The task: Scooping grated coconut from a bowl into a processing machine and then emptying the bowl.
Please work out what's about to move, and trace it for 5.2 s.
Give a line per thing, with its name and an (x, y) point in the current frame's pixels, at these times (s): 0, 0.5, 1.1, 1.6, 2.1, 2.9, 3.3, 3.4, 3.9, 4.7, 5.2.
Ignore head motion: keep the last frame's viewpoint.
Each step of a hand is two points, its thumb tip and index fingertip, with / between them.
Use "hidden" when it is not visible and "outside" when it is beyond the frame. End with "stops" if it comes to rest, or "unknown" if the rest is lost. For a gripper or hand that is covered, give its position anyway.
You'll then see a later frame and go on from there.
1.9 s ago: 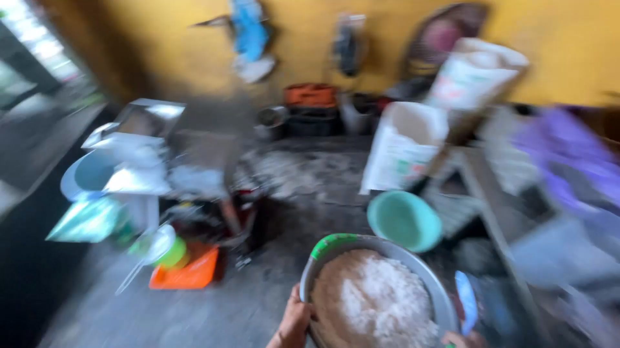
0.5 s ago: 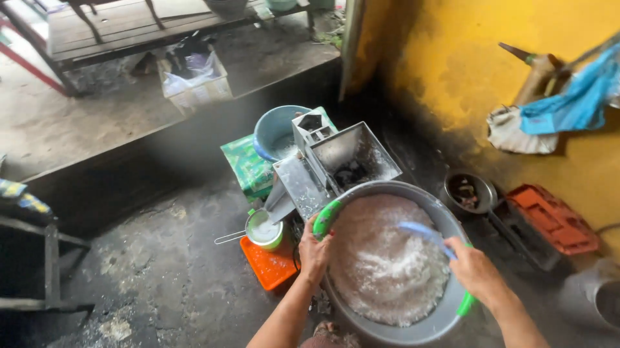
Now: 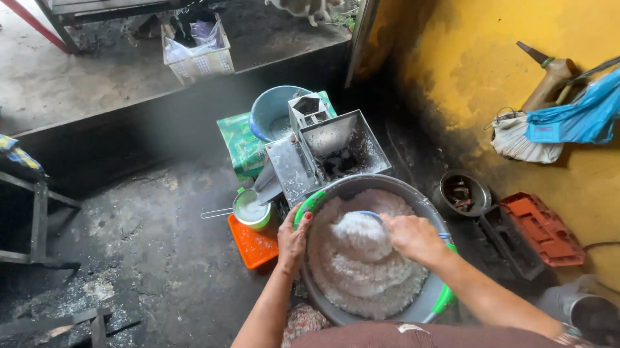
gray plastic basin with green handles: (376, 253) (370, 246) (373, 245) (367, 245) (370, 243) (372, 246) (369, 236) (366, 234) (370, 241) stops
blue plastic scoop: (387, 223) (380, 226) (370, 228) (377, 222) (380, 196) (384, 155) (389, 191) (398, 210) (382, 185) (359, 148) (349, 242)
left hand: (311, 212)/(304, 203) (304, 215)/(294, 207) stops
right hand: (394, 225)/(387, 224) (391, 232)/(391, 234) (374, 233)/(361, 223) (381, 233)/(374, 221) (383, 253)/(385, 255) (388, 170)/(392, 178) (413, 199)/(393, 179) (408, 220)/(398, 215) (403, 242)/(402, 244) (373, 164)/(366, 151) (365, 240)/(348, 242)

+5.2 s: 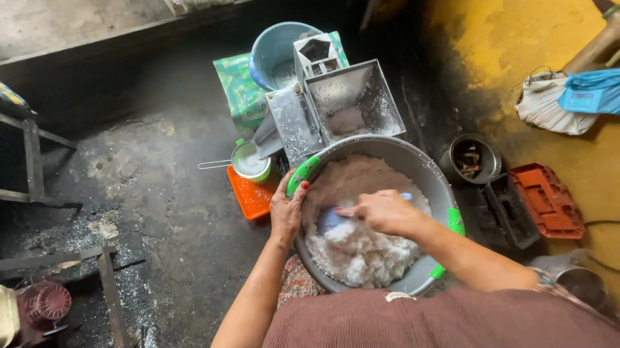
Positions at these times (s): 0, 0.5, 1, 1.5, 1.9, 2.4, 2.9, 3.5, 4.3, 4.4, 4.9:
blue plastic scoop: (353, 213) (360, 195) (385, 200) (411, 204) (432, 208) (394, 288) (402, 271) (386, 247) (371, 271) (359, 258) (383, 247)
right hand: (370, 213)/(351, 212) (369, 200)/(363, 196) (416, 240)/(418, 247) (403, 237)/(396, 240) (443, 216)/(435, 219) (376, 277)/(382, 285) (405, 279)/(414, 270) (380, 254)/(386, 255) (378, 275)/(384, 273) (360, 264)/(366, 264) (383, 253)/(385, 252)

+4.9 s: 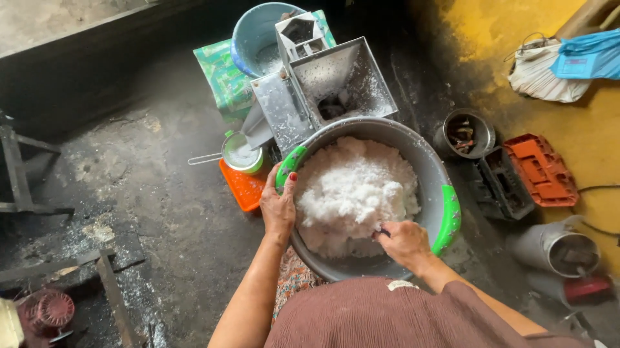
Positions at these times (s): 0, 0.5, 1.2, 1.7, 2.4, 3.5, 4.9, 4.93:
blue plastic scoop: (380, 229) (403, 157) (401, 185) (395, 197) (385, 93) (357, 180) (399, 198) (399, 196)
left hand: (293, 173)/(282, 163) (296, 171)/(284, 161) (293, 173)/(281, 164) (292, 176)/(279, 164) (295, 171)/(283, 159) (299, 165)/(293, 153) stops
right hand: (380, 235)/(382, 233) (408, 164)/(409, 162) (400, 182)/(404, 187) (395, 204)/(400, 208) (398, 107)/(391, 110) (368, 184)/(377, 183) (404, 204)/(405, 212) (407, 203)/(407, 211)

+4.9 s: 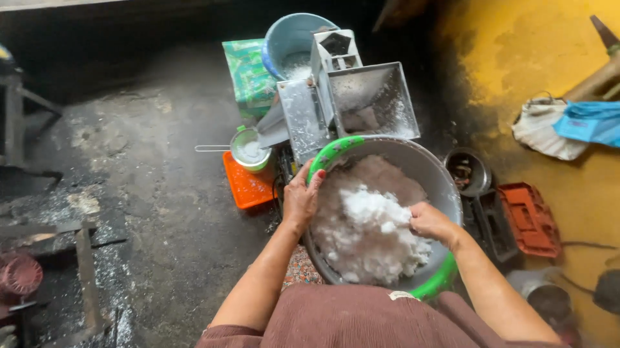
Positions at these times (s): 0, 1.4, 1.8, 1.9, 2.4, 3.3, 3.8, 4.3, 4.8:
blue plastic scoop: (405, 217) (391, 224) (401, 224) (406, 219) (415, 127) (407, 191) (402, 221) (428, 155) (417, 147)
right hand: (411, 225)/(411, 233) (390, 226)/(393, 227) (405, 230)/(403, 235) (412, 223)/(412, 229) (414, 139)/(410, 127) (398, 242)/(396, 247) (400, 234)/(403, 242) (431, 164)/(429, 172) (433, 167)/(426, 151)

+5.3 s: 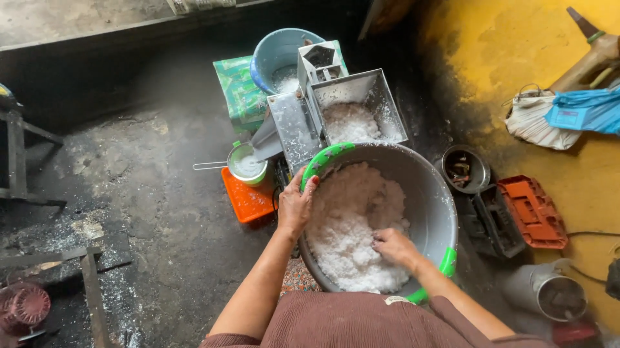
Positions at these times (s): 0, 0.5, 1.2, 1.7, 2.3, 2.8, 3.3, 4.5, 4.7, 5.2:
gray plastic basin with green handles: (377, 223) (377, 223) (377, 223) (376, 223) (376, 222) (376, 221) (378, 221) (398, 215) stops
blue plastic scoop: (408, 174) (411, 198) (379, 165) (393, 173) (401, 226) (396, 222) (409, 133) (380, 224) (393, 221) (411, 134)
left hand: (314, 175)/(307, 166) (315, 177)/(307, 167) (310, 177)/(308, 168) (313, 175)/(308, 165) (315, 175)/(310, 166) (314, 172)/(309, 165) (315, 174)/(310, 166) (326, 181)/(317, 174) stops
right hand: (373, 243)/(373, 243) (413, 206)/(417, 211) (389, 168)/(390, 166) (391, 179)/(389, 181) (401, 232)/(403, 230) (400, 230)/(403, 238) (411, 145)/(406, 135) (380, 232)/(379, 239) (400, 230)/(398, 237) (409, 148)/(402, 143)

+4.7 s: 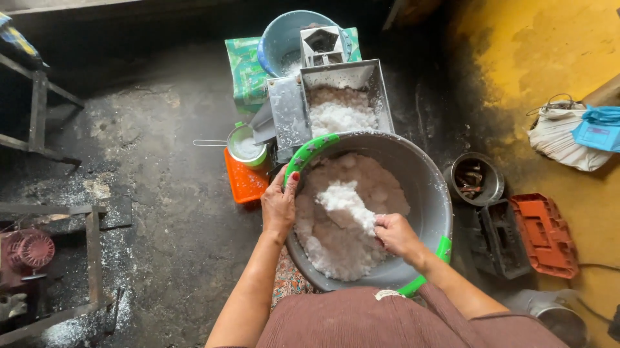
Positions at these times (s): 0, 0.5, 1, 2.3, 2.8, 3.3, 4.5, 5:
gray plastic basin with green handles: (368, 214) (367, 216) (350, 216) (361, 216) stops
blue plastic scoop: (370, 221) (393, 132) (405, 217) (347, 252) (363, 229) (395, 130) (369, 224) (395, 128)
left hand: (296, 171)/(291, 163) (295, 167)/(290, 159) (285, 168)/(284, 161) (288, 183)/(283, 178) (287, 176)/(282, 172) (286, 173)/(283, 167) (293, 173)/(289, 167) (293, 171)/(289, 166)
right hand: (375, 232)/(372, 239) (389, 147)/(383, 140) (418, 222)/(414, 220) (348, 261)/(351, 258) (361, 240)/(361, 227) (395, 146)/(390, 121) (372, 232)/(367, 230) (391, 138)/(388, 128)

